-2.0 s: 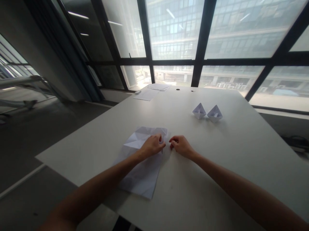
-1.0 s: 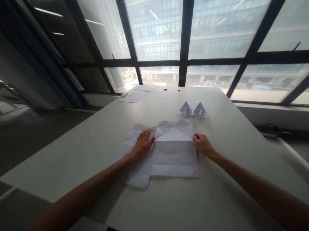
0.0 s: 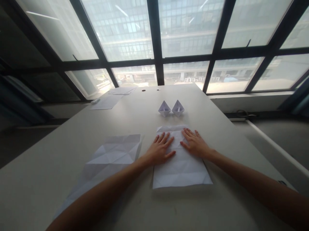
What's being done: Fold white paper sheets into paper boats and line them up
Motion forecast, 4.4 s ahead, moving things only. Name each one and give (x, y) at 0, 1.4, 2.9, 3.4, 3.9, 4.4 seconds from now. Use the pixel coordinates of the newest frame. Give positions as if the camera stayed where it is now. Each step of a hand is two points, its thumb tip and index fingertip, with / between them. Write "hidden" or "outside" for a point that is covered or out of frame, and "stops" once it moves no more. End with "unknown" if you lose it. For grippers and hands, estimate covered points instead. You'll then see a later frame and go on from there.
creased white paper sheet: (180, 158) (177, 151) (180, 148) (178, 149) stops
left hand: (175, 153)/(174, 137) (172, 147)/(173, 141) (179, 155)/(180, 140) (179, 154)/(175, 137) (175, 149)/(170, 135) (178, 154)/(179, 138)
right hand: (182, 142)/(182, 132) (185, 147)/(180, 140) (188, 140)/(190, 125) (181, 147)/(181, 136) (187, 141)/(189, 131) (179, 150)/(177, 137)

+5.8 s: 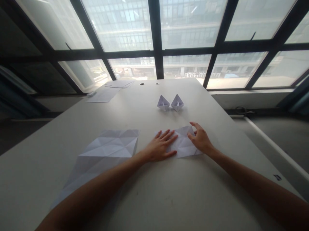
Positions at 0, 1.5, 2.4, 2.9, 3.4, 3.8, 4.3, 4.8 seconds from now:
creased white paper sheet: (180, 142) (173, 143) (175, 144) stops
left hand: (177, 153)/(178, 136) (171, 141)/(172, 129) (176, 151)/(178, 134) unknown
right hand: (189, 133)/(190, 122) (176, 148)/(171, 135) (179, 141)/(175, 130) (178, 141)/(177, 129) (179, 151)/(175, 132) (180, 142)/(174, 131) (182, 157)/(175, 131) (180, 147)/(175, 131)

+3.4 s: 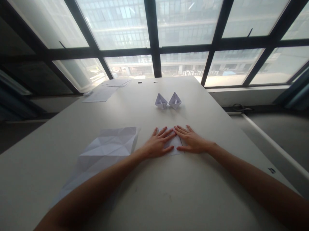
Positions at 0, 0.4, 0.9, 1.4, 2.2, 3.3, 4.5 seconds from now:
right hand: (177, 149)/(173, 130) (178, 140)/(172, 129) (180, 154)/(173, 129) (178, 144)/(173, 129) (177, 142)/(176, 128) (177, 142)/(174, 140) (184, 130)/(183, 122)

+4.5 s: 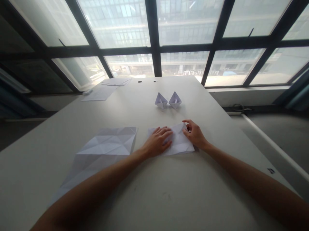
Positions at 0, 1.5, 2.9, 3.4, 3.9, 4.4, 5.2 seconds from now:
right hand: (184, 129)/(182, 122) (185, 131)/(180, 120) (178, 138)/(173, 128) (180, 135)/(174, 130) (180, 137)/(174, 130) (176, 145)/(172, 130) (177, 139)/(173, 138)

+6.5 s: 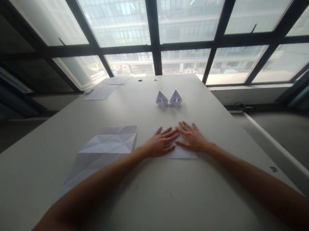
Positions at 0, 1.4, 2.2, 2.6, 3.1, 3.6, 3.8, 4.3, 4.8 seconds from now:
left hand: (175, 147)/(180, 135) (175, 147)/(177, 131) (175, 146)/(176, 131) (175, 146)/(176, 131) (175, 145)/(176, 130) (175, 145)/(176, 130) (175, 145)/(178, 132) (173, 141)/(178, 135) (175, 144)/(176, 129)
right hand: (177, 142)/(176, 127) (178, 141)/(174, 129) (177, 140)/(176, 126) (178, 140)/(178, 125) (178, 142)/(175, 127) (179, 134)/(181, 124) (178, 139)/(176, 125) unknown

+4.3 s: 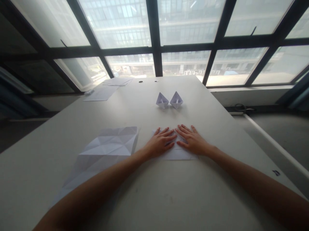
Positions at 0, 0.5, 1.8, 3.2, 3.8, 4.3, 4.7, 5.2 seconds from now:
left hand: (174, 143)/(178, 137) (175, 146)/(176, 131) (173, 141)/(173, 130) (175, 147)/(177, 133) (176, 151)/(182, 139) (175, 147)/(182, 143) (172, 144)/(181, 137) (176, 152)/(183, 138)

